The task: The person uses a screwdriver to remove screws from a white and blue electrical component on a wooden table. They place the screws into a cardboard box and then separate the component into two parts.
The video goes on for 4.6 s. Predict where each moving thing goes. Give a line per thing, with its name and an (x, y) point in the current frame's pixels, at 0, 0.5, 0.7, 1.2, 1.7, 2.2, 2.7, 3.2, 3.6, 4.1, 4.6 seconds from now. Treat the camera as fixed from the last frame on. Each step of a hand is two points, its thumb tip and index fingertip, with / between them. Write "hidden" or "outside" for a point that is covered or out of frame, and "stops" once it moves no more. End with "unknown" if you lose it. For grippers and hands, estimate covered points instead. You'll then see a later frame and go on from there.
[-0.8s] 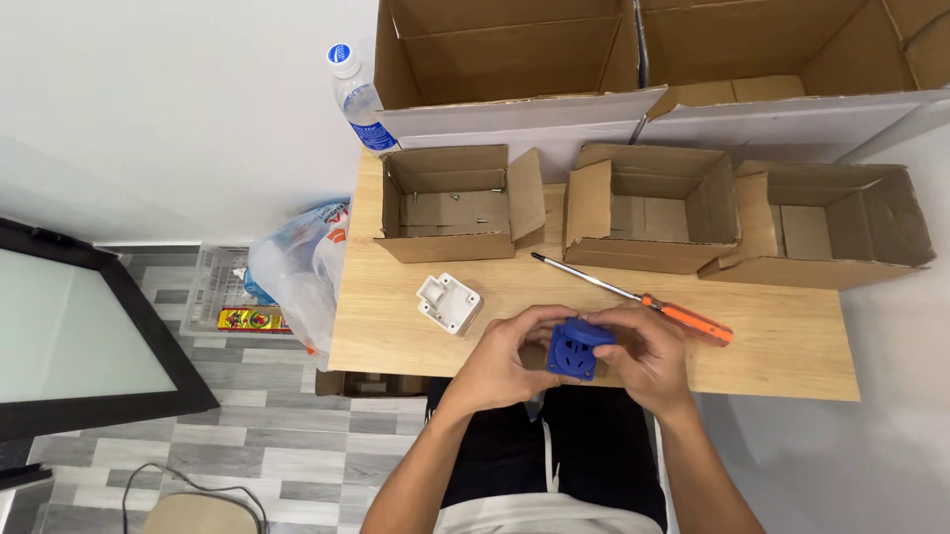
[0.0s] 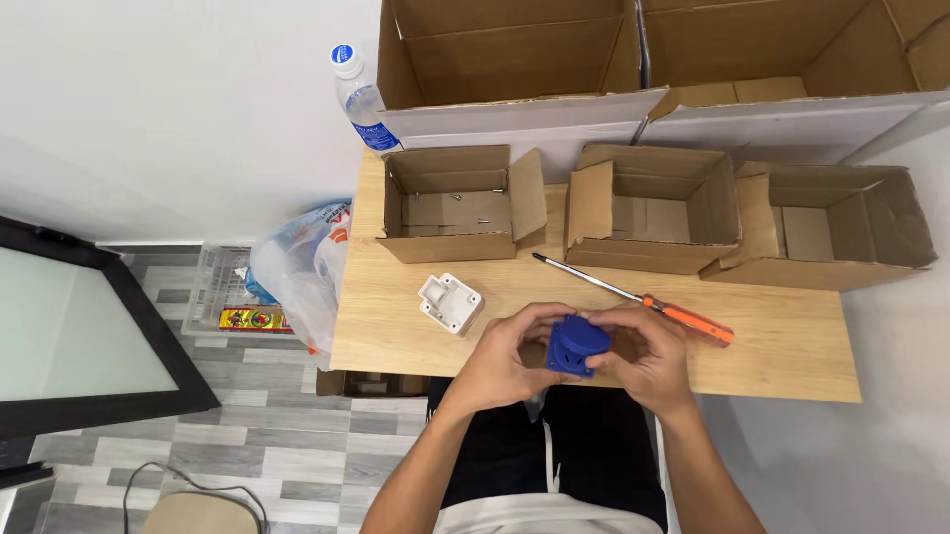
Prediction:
blue electrical socket with flip lid: (576, 346) (573, 343) (571, 342) (571, 341) (567, 336) (564, 332) (568, 324) (573, 318) (578, 323) (570, 316) (571, 315)
left hand: (578, 381)/(575, 309) (574, 381)/(572, 305) (572, 381)/(572, 306) (575, 378)/(571, 305) (573, 372)/(568, 298) (573, 367)/(564, 290) (574, 361)/(552, 312) (574, 351)/(559, 302) (575, 349)/(561, 296) (571, 343)/(550, 292) (565, 339)/(551, 288)
right hand: (575, 360)/(584, 320) (564, 366)/(584, 320) (567, 369)/(588, 319) (563, 373)/(588, 318) (561, 368)/(581, 314) (557, 367)/(572, 305) (557, 361)/(571, 303) (598, 326)/(581, 293) (616, 315)/(583, 295) (574, 351)/(584, 287) (575, 346)/(590, 279)

